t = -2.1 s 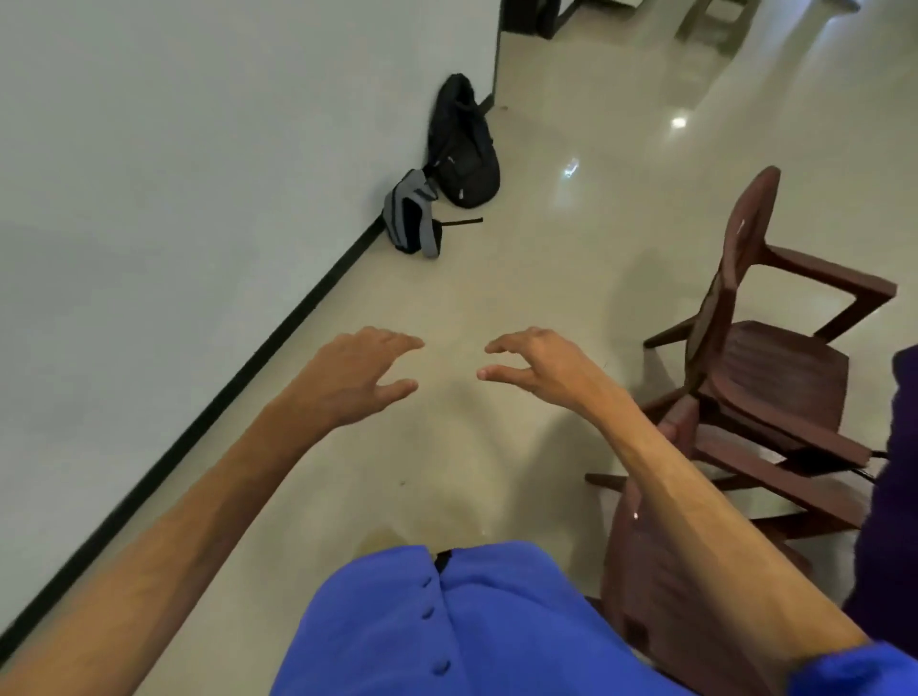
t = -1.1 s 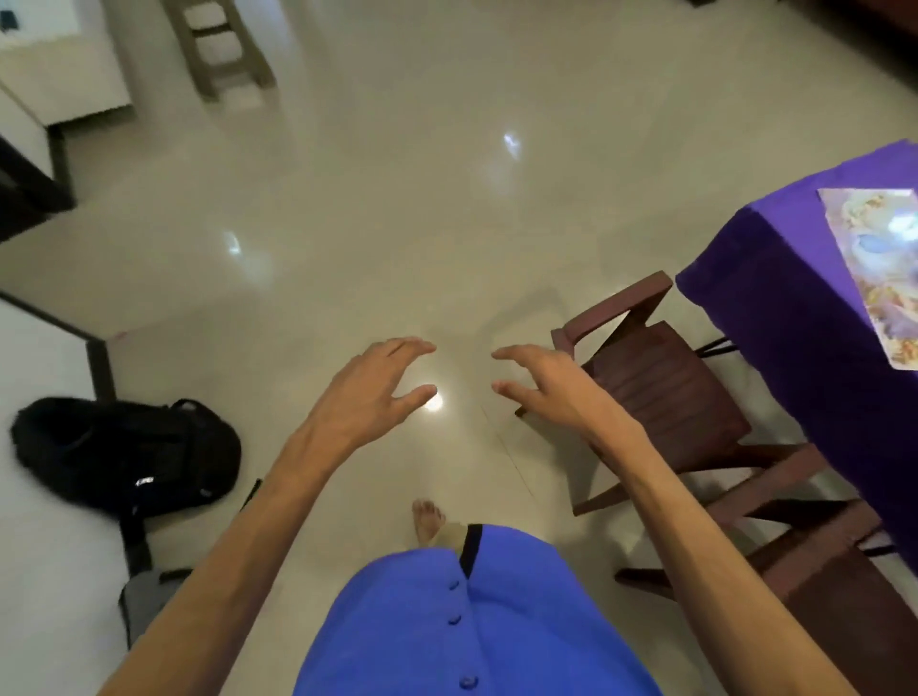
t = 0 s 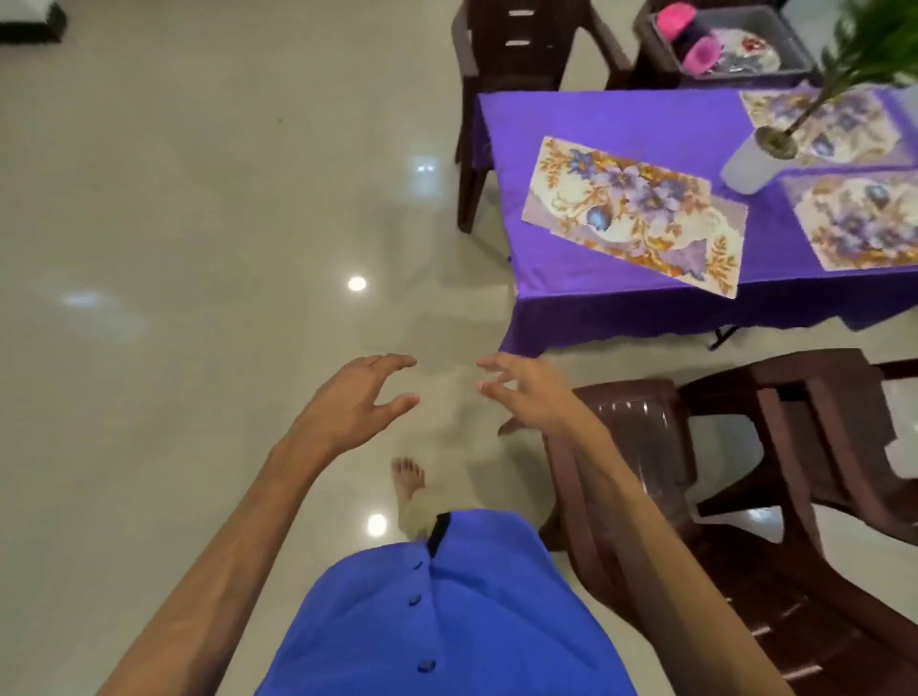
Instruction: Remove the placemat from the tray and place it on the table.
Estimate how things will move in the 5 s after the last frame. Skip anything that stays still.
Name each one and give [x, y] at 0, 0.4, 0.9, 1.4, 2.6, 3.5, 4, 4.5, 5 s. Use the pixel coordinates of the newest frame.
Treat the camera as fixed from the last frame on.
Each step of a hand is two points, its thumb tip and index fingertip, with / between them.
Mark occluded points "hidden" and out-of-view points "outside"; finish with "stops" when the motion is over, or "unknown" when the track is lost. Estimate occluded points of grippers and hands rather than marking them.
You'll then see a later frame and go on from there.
floral placemat: [617, 205] [617, 205] [617, 205] [612, 207] [616, 220] [593, 166] [583, 104] [592, 114] [598, 132]
floral placemat: [686, 237] [686, 237] [686, 237] [686, 237] [686, 237] [651, 245] [645, 243] [640, 256] [615, 276]
left hand: [414, 397]/[411, 362] [414, 208]/[422, 194] [492, 106]/[500, 107] [558, 147]/[564, 141] [569, 155]/[563, 158] [541, 101]/[540, 106] [525, 47]/[524, 50] [538, 54]/[535, 58] [544, 76]/[541, 82]
right hand: [481, 388]/[480, 367] [484, 228]/[489, 226] [554, 184]/[552, 192] [587, 210]/[586, 237] [553, 196]/[563, 242] [573, 208]/[571, 226] [596, 184]/[597, 243] [587, 216]/[589, 262] [575, 266]/[573, 275]

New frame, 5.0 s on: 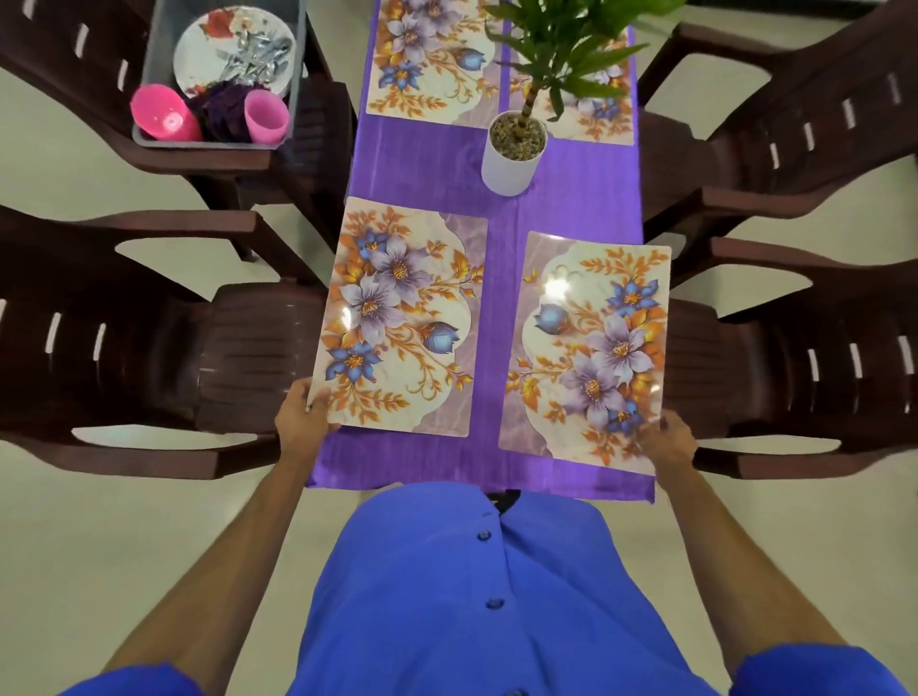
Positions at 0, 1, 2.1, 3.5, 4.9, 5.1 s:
floral placemat: [402, 316] [417, 328] [414, 328] [416, 323] stops
floral placemat: [588, 352] [582, 342] [575, 340] stops
left hand: [329, 388]/[323, 388] [349, 404]/[335, 403] [348, 404]/[333, 405] [348, 399]/[331, 401] stops
right hand: [643, 430]/[647, 433] [649, 410]/[653, 406] [644, 409]/[646, 407] [642, 409]/[646, 407] [633, 406]/[641, 406] [632, 405]/[640, 408]

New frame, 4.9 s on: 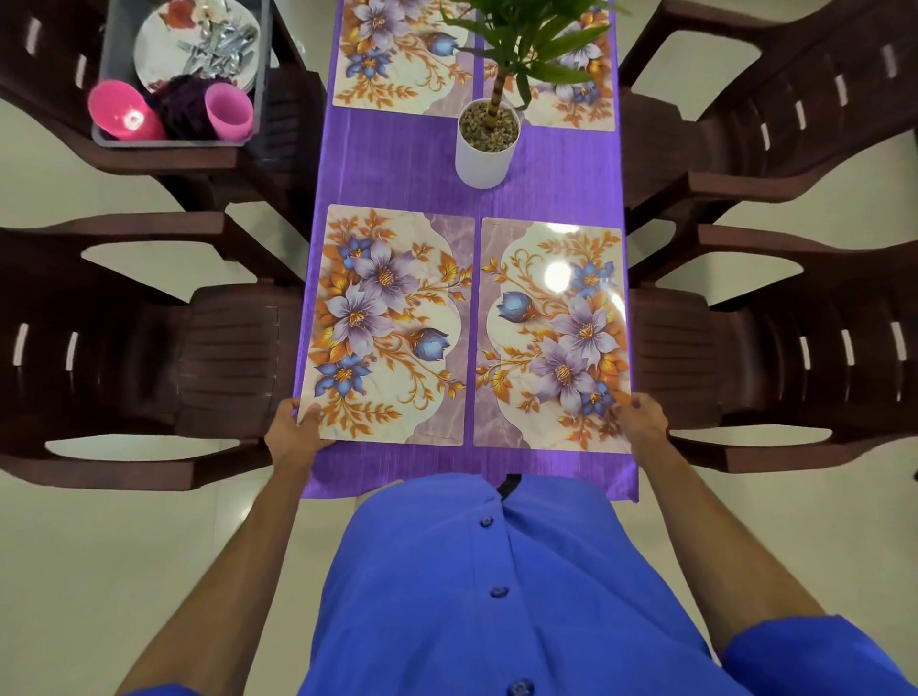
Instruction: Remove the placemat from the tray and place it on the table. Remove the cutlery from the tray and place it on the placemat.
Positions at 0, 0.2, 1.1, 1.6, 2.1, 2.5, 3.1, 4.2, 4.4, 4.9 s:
floral placemat: [389, 324] [391, 320] [387, 323] [387, 323] [389, 323] [390, 322] [407, 309] stops
left hand: [319, 402]/[305, 406] [322, 402]/[309, 406] [319, 404]/[305, 408] [339, 412]/[294, 405] [345, 444]/[294, 419] [331, 443]/[299, 422] [329, 443]/[298, 422] [302, 463]/[275, 440] [240, 505]/[219, 477] outside
right hand: [615, 405]/[624, 404] [613, 404]/[622, 406] [616, 403]/[623, 405] [612, 415]/[636, 416] [598, 457]/[629, 426] [615, 455]/[631, 426] [615, 453]/[632, 425] [568, 443]/[578, 418] [475, 454]/[481, 424] [129, 532]/[125, 498]

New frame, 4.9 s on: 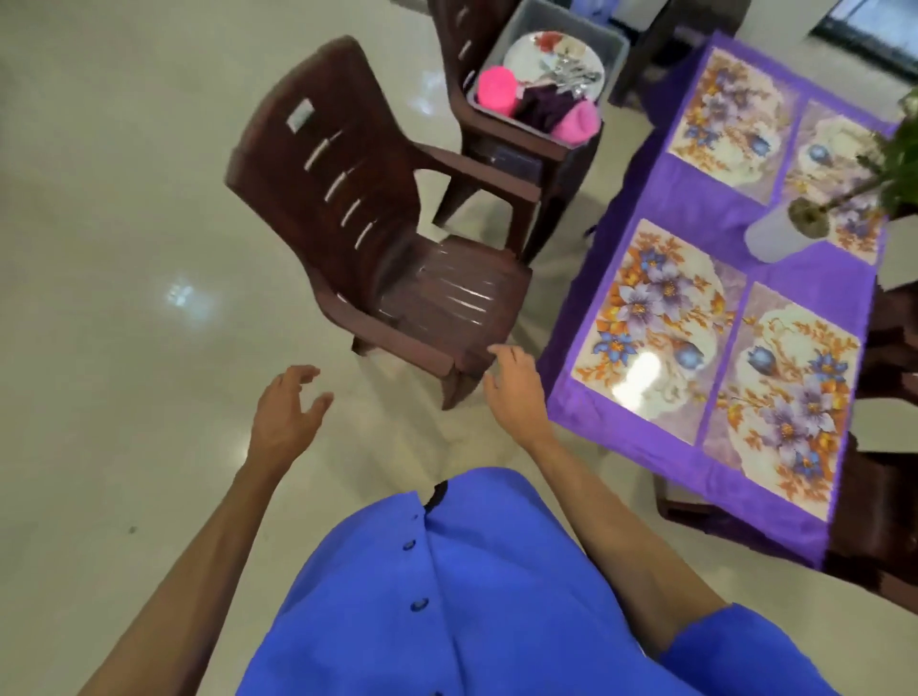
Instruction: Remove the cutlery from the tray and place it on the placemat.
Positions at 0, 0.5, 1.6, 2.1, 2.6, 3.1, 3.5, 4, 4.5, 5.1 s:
steel fork: hidden hidden hidden hidden hidden hidden hidden [607, 32] [674, 44] [744, 104]
steel spoon: hidden hidden hidden hidden hidden hidden hidden outside outside [786, 44]
left hand: [327, 398]/[312, 377] [127, 192]/[114, 172] outside outside outside outside outside outside [692, 18]/[680, 23] [762, 80]/[754, 80]
right hand: [492, 378]/[493, 353] [218, 162]/[211, 135] outside outside outside [569, 74]/[577, 84] [592, 24]/[585, 32] outside outside [792, 43]/[791, 52]

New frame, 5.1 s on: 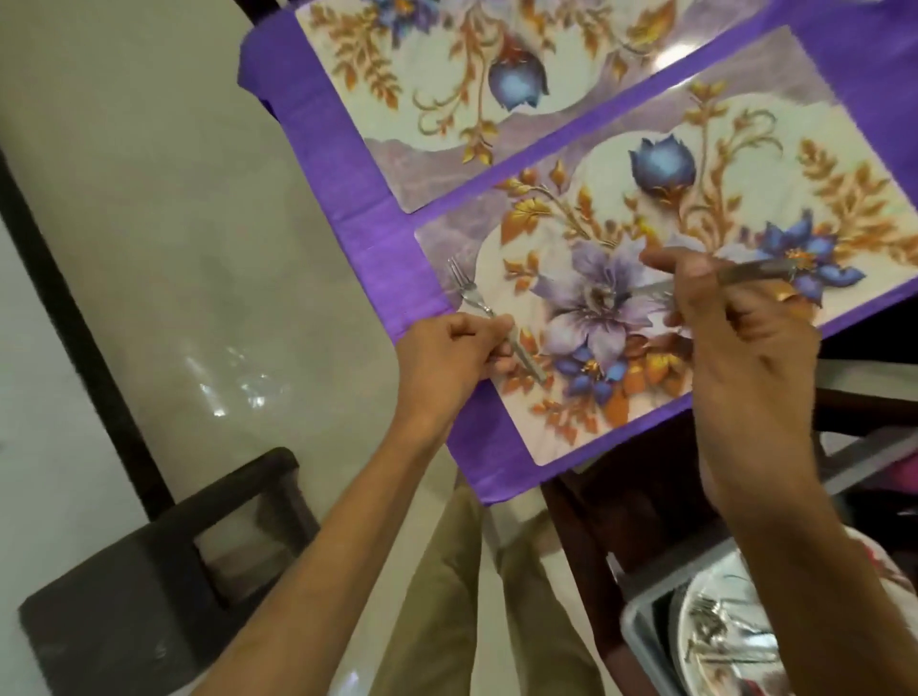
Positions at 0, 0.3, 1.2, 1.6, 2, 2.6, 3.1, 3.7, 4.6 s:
steel spoon: [696, 284] [696, 309] [787, 518] [769, 493] [750, 483] [827, 399] [717, 170] [672, 168] [813, 139]
steel table knife: hidden hidden outside outside [893, 642] outside outside [827, 123] [835, 101]
left hand: [503, 324]/[503, 341] [528, 303]/[517, 353] [871, 581]/[877, 588] [852, 552]/[856, 556] [825, 530]/[829, 535] outside [805, 150]/[805, 159] [724, 115]/[726, 125] [868, 91]/[861, 107]
right hand: [700, 267]/[658, 263] [708, 322]/[695, 301] outside [783, 613]/[787, 588] [779, 595]/[774, 578] outside outside [853, 198]/[855, 202] [888, 116]/[882, 122]

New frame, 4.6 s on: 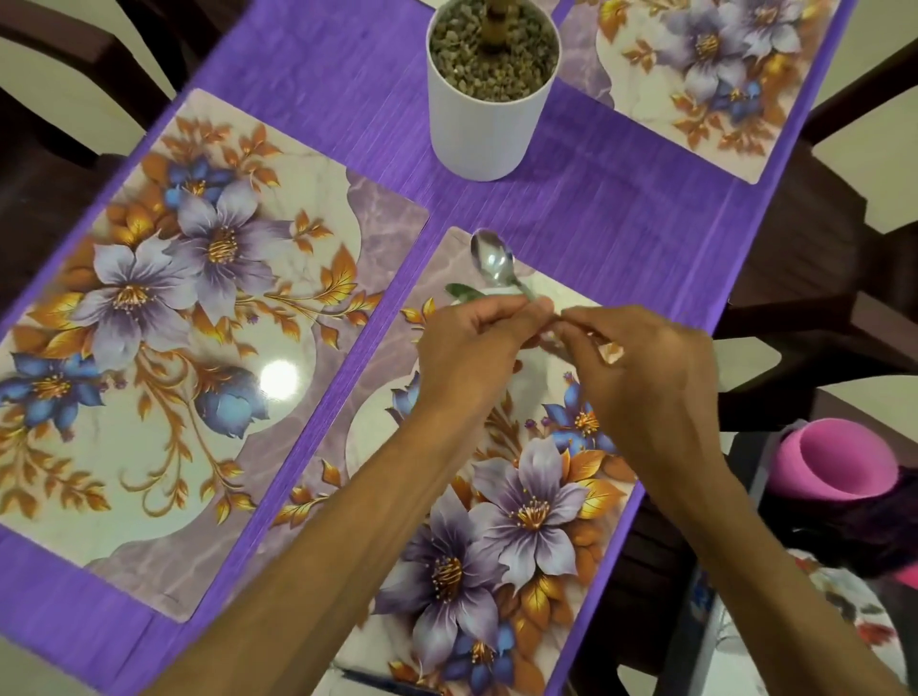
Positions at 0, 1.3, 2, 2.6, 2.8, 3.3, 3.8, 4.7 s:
steel spoon: [534, 299] [542, 281] [542, 281] [542, 281] [542, 281] [542, 281] [542, 281] hidden
steel table knife: [524, 314] [520, 327] [524, 316] [464, 259] stops
steel table knife: [732, 617] [732, 617] [732, 617] [732, 617] [732, 617] [732, 617] [737, 620] [687, 661]
steel table knife: [849, 664] [849, 664] [849, 664] [849, 664] [849, 664] [849, 664] [834, 679] [774, 593]
left hand: [543, 303]/[547, 309] [497, 372]/[485, 343] [502, 373]/[488, 340] [748, 687]/[736, 652] outside/[747, 673] [755, 680]/[762, 661] [755, 666]/[773, 631] outside
right hand: [570, 322]/[570, 316] [558, 345]/[562, 334] [566, 330]/[563, 320] [906, 680]/[879, 663] outside outside [880, 655]/[865, 618] [804, 633]/[801, 621]

